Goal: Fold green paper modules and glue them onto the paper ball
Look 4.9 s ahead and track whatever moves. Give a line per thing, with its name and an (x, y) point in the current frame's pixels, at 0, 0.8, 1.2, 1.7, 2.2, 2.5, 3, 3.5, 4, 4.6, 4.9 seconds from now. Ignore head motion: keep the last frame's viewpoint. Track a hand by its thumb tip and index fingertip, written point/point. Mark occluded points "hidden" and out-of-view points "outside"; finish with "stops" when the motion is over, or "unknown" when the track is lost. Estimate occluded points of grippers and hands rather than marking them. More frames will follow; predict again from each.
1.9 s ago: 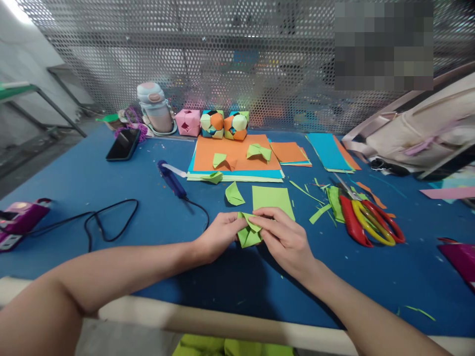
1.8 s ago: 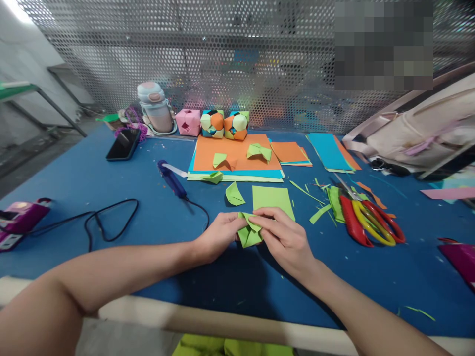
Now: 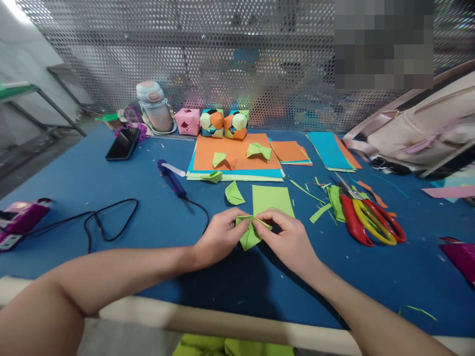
green folded paper module: (249, 231) (253, 233) (255, 233) (255, 227) (254, 229) (255, 231) (249, 222) (250, 225) (247, 224) (246, 226) (251, 220)
left hand: (250, 220)/(254, 224) (248, 222)/(251, 230) (249, 227)/(247, 232) (252, 224)/(253, 217) (252, 220)/(252, 228) (253, 223)/(250, 233) (251, 217)/(248, 222) (250, 219)/(249, 219) (247, 222)/(247, 220) (243, 225)/(242, 224) (252, 227)/(250, 216)
right hand: (256, 221)/(255, 226) (256, 223)/(253, 226) (258, 225)/(253, 228) (260, 222)/(255, 214) (262, 217)/(256, 220) (260, 217)/(257, 223) (257, 219)/(257, 226) (255, 220)/(268, 237) (253, 222)/(259, 234) (253, 223)/(261, 238) (258, 218)/(264, 232)

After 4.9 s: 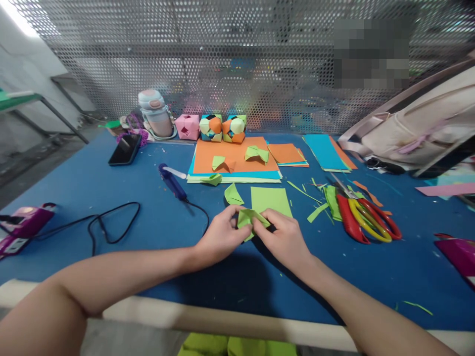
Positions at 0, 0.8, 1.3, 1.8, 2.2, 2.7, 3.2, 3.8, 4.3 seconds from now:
green folded paper module: (250, 221) (260, 207) (258, 207) (252, 212) (248, 214) (249, 214) (248, 215) (250, 216) (247, 225)
green folded paper module: (233, 195) (233, 197) (236, 200) (243, 214) hidden hidden hidden hidden hidden
left hand: (250, 227)/(249, 217) (225, 193)/(227, 186) (226, 200)/(236, 195) (246, 218)/(250, 206) (247, 217)/(247, 199) (246, 226)/(248, 207) (245, 212)/(245, 207) (246, 213)/(243, 210) (243, 220)/(240, 221)
right hand: (257, 218)/(263, 232) (267, 207)/(267, 213) (260, 206)/(260, 206) (258, 208)/(261, 212) (256, 210)/(265, 217) (254, 209)/(259, 216) (250, 212)/(258, 220) (254, 212)/(254, 218) (251, 216)/(250, 222)

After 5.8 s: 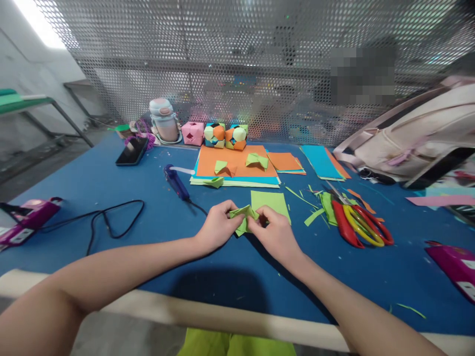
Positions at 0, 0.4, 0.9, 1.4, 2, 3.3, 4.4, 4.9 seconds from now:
green folded paper module: (243, 218) (244, 221) (242, 221) (244, 222) (244, 224) (246, 223) (249, 220) (223, 232)
left hand: (244, 215)/(237, 219) (242, 219)/(241, 219) (239, 220)/(238, 222) (241, 222)/(244, 220) (238, 223)/(241, 223) (242, 222)/(242, 223) (246, 214)/(239, 221) (218, 225)/(221, 229)
right hand: (251, 218)/(258, 225) (251, 218)/(255, 226) (250, 220)/(251, 227) (251, 222)/(251, 227) (252, 222)/(249, 228) (250, 223)/(250, 224) (264, 213)/(259, 219) (267, 208)/(259, 215)

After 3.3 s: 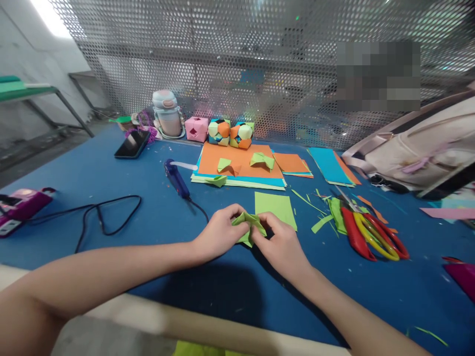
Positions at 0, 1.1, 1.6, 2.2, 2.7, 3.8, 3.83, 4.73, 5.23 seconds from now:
green folded paper module: (249, 226) (253, 224) (225, 236) (164, 223) (154, 217) (155, 221) (155, 221) (155, 221) (153, 224)
blue hot glue gun: (177, 179) (177, 179) (177, 179) (174, 178) (173, 175) (179, 227) (178, 227) (181, 225) (174, 231)
left hand: (245, 225)/(245, 226) (250, 217)/(242, 224) (220, 228)/(223, 233) (161, 223)/(164, 224) (152, 217)/(154, 219) (150, 221)/(152, 227) (151, 221)/(151, 227) (149, 223)/(153, 225) (147, 225)/(150, 228)
right hand: (254, 227)/(253, 228) (271, 217)/(264, 223) (274, 212)/(264, 219) (167, 190)/(179, 180) (172, 183)/(174, 181) (172, 240)/(181, 239) (172, 240)/(181, 239) (175, 235)/(188, 240) (172, 240)/(186, 243)

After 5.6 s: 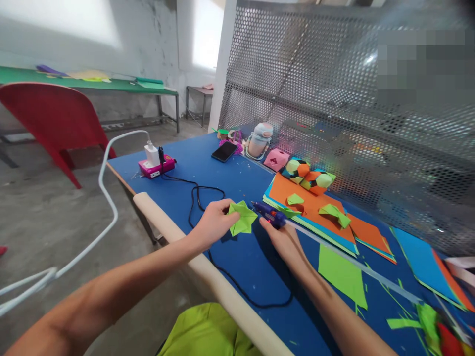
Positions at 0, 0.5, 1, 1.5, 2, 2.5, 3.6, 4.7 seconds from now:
green folded paper module: (242, 218) (248, 241) (262, 270) (262, 272) (261, 275) (263, 281) (269, 267) (267, 266)
left hand: (238, 214)/(239, 218) (246, 236)/(245, 240) (263, 263)/(260, 265) (266, 253)/(260, 263) (263, 255)/(259, 267) (262, 262)/(263, 270) (256, 259)/(253, 262) (270, 252)/(274, 255)
right hand: (264, 217)/(262, 217) (287, 251)/(287, 253) (269, 258)/(271, 261) (268, 258)/(268, 257) (276, 264)/(268, 266) (273, 263)/(273, 260) (278, 262)/(277, 246) (278, 257)/(269, 260)

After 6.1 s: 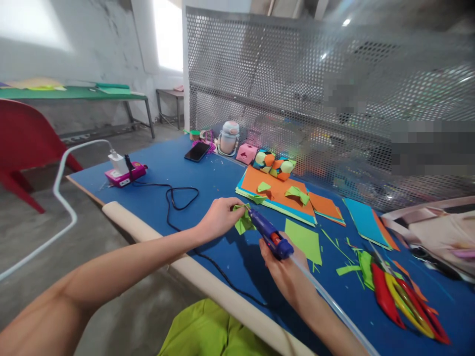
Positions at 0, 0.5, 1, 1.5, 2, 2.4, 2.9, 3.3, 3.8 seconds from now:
green folded paper module: (243, 219) (244, 219) (243, 218) (242, 221) (237, 217) (238, 233) (250, 251) (255, 260) (258, 260)
blue hot glue gun: (270, 234) (269, 234) (269, 234) (265, 236) (281, 228) (264, 221) stops
left hand: (242, 208)/(245, 215) (243, 209)/(246, 216) (242, 209)/(244, 214) (241, 212)/(244, 218) (234, 207)/(237, 212) (237, 220)/(239, 227) (251, 237)/(253, 243) (257, 245)/(260, 252) (259, 243)/(260, 249)
right hand: (261, 241)/(263, 244) (264, 242)/(265, 245) (262, 241)/(263, 245) (261, 243)/(261, 245) (267, 233)/(262, 246) (261, 224)/(260, 223) (266, 250)/(267, 249) stops

